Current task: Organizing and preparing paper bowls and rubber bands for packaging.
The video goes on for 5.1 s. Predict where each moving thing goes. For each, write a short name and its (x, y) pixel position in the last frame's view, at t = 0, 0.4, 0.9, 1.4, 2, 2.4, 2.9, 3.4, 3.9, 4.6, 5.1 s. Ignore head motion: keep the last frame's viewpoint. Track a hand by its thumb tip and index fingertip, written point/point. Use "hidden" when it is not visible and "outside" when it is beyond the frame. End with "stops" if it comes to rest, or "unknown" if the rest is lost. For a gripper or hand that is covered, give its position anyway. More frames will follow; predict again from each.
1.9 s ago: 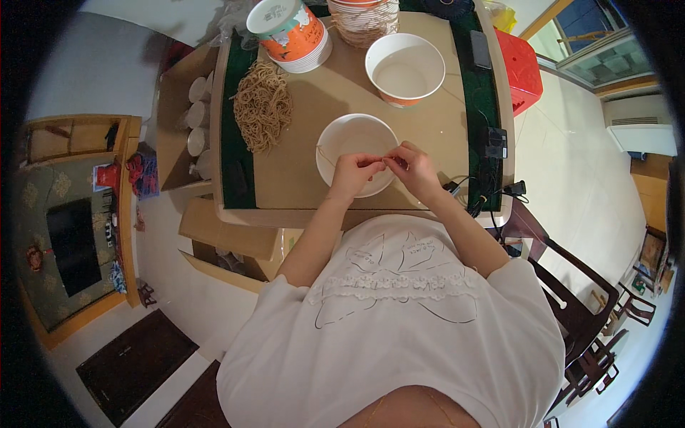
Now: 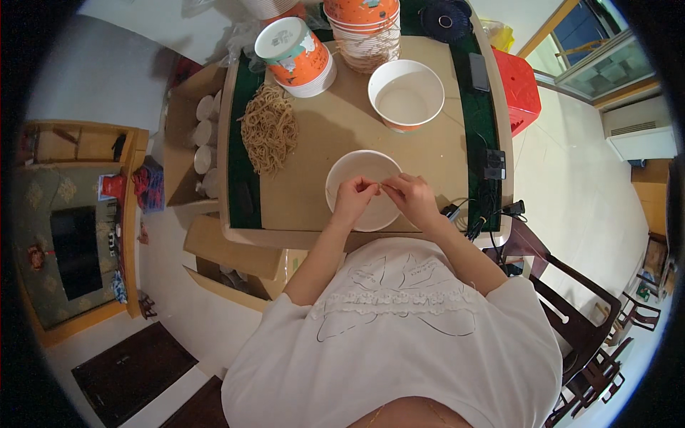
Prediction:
orange and white paper bowl: (365, 189) (365, 190) (364, 188) (367, 187) (367, 186) (366, 186) (366, 186) (372, 209) (380, 210) (381, 206) (340, 61)
piece of tan twine: (380, 185) (382, 184) (388, 185) (386, 188) (383, 189) (383, 188) (387, 192) (387, 198) (349, 180) (341, 67) outside
left hand: (377, 185)/(377, 187) (376, 184)/(376, 186) (383, 185)/(386, 180) (380, 190)/(381, 190) (375, 184)/(379, 186) (377, 184)/(375, 184) (381, 194)/(377, 193) (373, 210)/(369, 212) (342, 180)/(345, 182) (348, 187)/(354, 193) (291, 68)/(300, 54)
right hand: (387, 190)/(390, 187) (390, 190)/(392, 185) (392, 189)/(393, 186) (393, 189)/(395, 188) (391, 192)/(394, 189) (391, 193)/(394, 191) (396, 191)/(396, 187) (405, 190)/(406, 188) (411, 188)/(410, 183) (399, 176)/(397, 184) (403, 59)/(372, 36)

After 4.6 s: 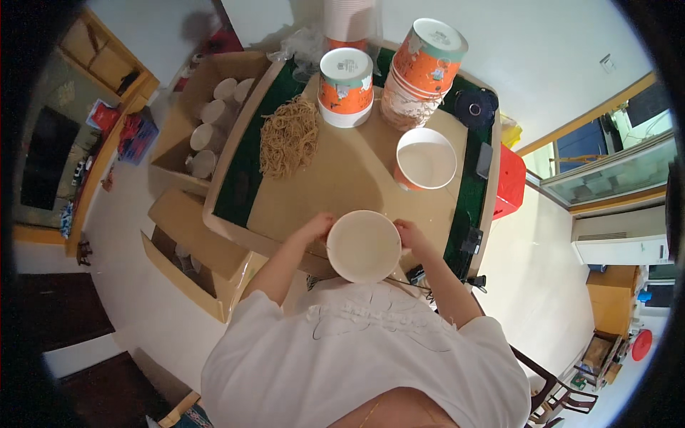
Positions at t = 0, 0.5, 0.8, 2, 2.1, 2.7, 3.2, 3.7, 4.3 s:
orange and white paper bowl: (364, 246) (397, 113) (457, 13) (431, 62) stops
orange and white paper bowl: (425, 159) (425, 159) (425, 159) (417, 200) (418, 205) (434, 183) (409, 172) (384, 182) (384, 182)
piece of tan twine: (398, 120) (426, 51) (440, 17) hidden hidden hidden hidden hidden hidden
piece of tan twine: hidden hidden hidden hidden hidden hidden hidden (292, 106) (380, 221)
left hand: (341, 220)/(344, 227) (356, 99)/(366, 91) outside (345, 209)/(344, 188) (345, 209)/(344, 189) (351, 202)/(349, 186) (327, 170)/(326, 164) (289, 104)/(285, 107) (381, 235)/(377, 232)
right hand: (391, 226)/(386, 232) (451, 137)/(438, 110) (470, 51)/(468, 27) (421, 213)/(427, 199) (423, 218)/(429, 205) (431, 206)/(433, 200) (438, 174)/(438, 166) (439, 200)/(442, 188) (388, 224)/(378, 222)

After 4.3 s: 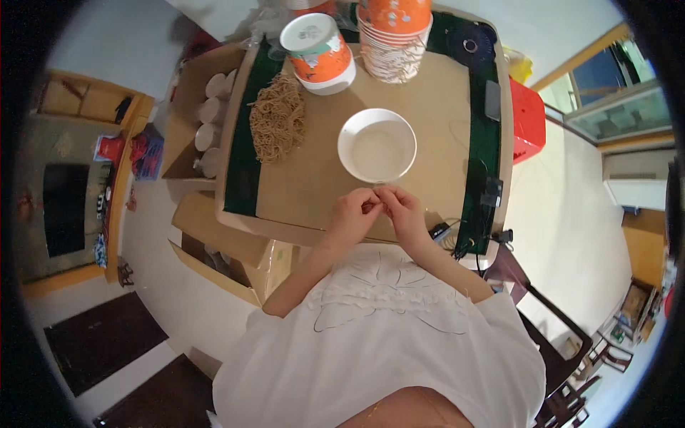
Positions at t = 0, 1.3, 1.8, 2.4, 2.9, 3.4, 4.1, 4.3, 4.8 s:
orange and white paper bowl: (377, 146) (377, 146) (377, 146) (378, 145) (363, 135) (365, 138) (373, 151) (378, 160) (382, 159)
piece of tan twine: (377, 189) (396, 205) (401, 201) (400, 202) (399, 203) (397, 205) (393, 208) (387, 219) (383, 210)
left hand: (380, 205)/(375, 202) (409, 180)/(403, 188) (400, 162)/(404, 157) (404, 167)/(405, 163) (388, 161)/(392, 150) (389, 160)/(395, 147) (394, 161)/(393, 160) (398, 166)/(400, 167) (399, 161)/(400, 160)
right hand: (386, 192)/(375, 191) (411, 187)/(414, 185) (421, 171)/(422, 170) (413, 169)/(413, 167) (408, 162)/(408, 162) (397, 152)/(398, 152) (400, 190)/(396, 183) (381, 194)/(376, 189) (404, 165)/(405, 161)

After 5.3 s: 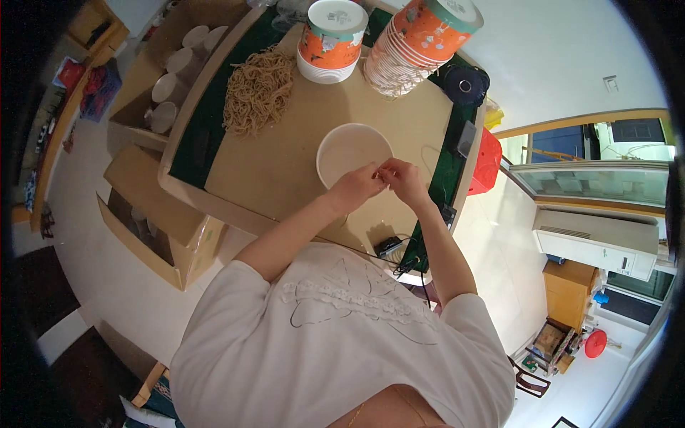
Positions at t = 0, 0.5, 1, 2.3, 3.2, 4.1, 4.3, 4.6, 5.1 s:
orange and white paper bowl: (354, 157) (354, 157) (354, 157) (354, 157) (354, 157) (354, 157) (354, 157) (354, 157) (362, 192)
piece of tan twine: (348, 217) (355, 210) (354, 212) (351, 205) (376, 184) (382, 187) (392, 194) (399, 200) (364, 169)
left hand: (383, 188)/(379, 182) (376, 174)/(375, 180) (377, 177)/(377, 180) (373, 171)/(373, 173) (369, 178)/(367, 179) (377, 185)/(372, 185) (389, 196)/(382, 196) (398, 200)/(394, 204) (360, 170)/(355, 179)
right hand: (385, 172)/(384, 170) (384, 185)/(385, 181) (383, 186)/(383, 177) (378, 185)/(382, 182) (382, 188)/(385, 187) (386, 190)/(388, 186) (387, 193)/(388, 188) (391, 195)/(385, 189) (392, 168)/(383, 163)

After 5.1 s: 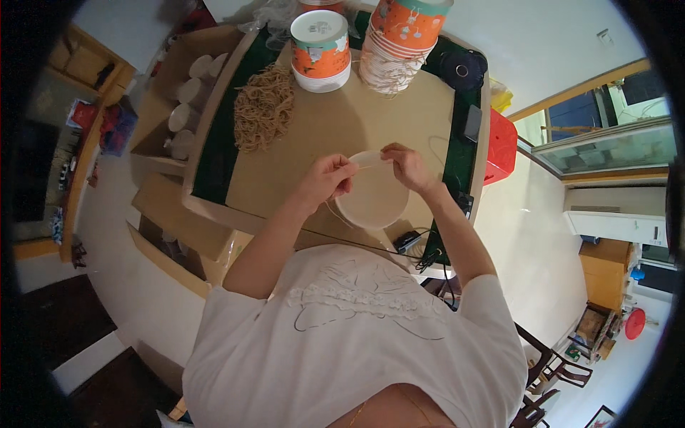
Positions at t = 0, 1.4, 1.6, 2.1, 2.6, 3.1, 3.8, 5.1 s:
orange and white paper bowl: (371, 190) (371, 185) (372, 181) (372, 181) (363, 166) (363, 165) (361, 176) (364, 178)
piece of tan twine: (366, 167) (350, 191) (346, 192) (351, 190) (383, 224) (341, 161) (335, 175) (347, 176)
left hand: (357, 167)/(354, 176) (345, 219)/(349, 221) (345, 223)/(346, 225) (376, 220)/(375, 223) (380, 203)/(384, 196) (375, 192)/(381, 179) (382, 196)/(379, 195) (392, 205)/(385, 199)
right hand: (397, 162)/(386, 159) (403, 209)/(405, 205) (405, 220)/(411, 210) (387, 232)/(389, 230) (393, 210)/(393, 210) (384, 191)/(384, 190) (390, 211)/(389, 208) (394, 195)/(396, 193)

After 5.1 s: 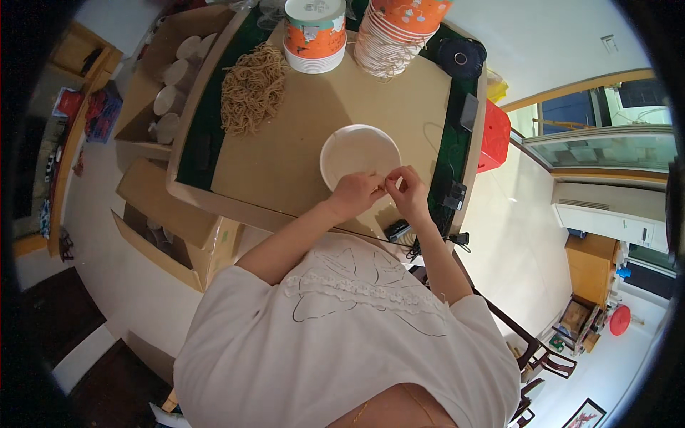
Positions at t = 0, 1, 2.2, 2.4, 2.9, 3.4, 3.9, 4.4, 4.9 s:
orange and white paper bowl: (360, 163) (360, 163) (362, 174) (363, 174) (364, 173) (370, 167) (365, 193) (359, 210) (357, 206)
piece of tan twine: (340, 160) (333, 158) (338, 162) (337, 161) (373, 177) (347, 155) (391, 193) (344, 169) hidden
left hand: (386, 192)/(379, 186) (379, 180)/(378, 180) (376, 174)/(376, 176) (377, 173)/(375, 176) (370, 167)/(368, 171) (377, 183)/(373, 182) (380, 190)/(378, 189) (337, 167)/(332, 172) (334, 179)/(331, 197)
right hand: (389, 182)/(391, 179) (386, 185)/(388, 181) (382, 183)/(382, 179) (381, 183)/(381, 179) (382, 185)/(382, 182) (389, 188)/(392, 185) (397, 192)/(398, 185) (394, 186)/(399, 178) (386, 197)/(383, 200)

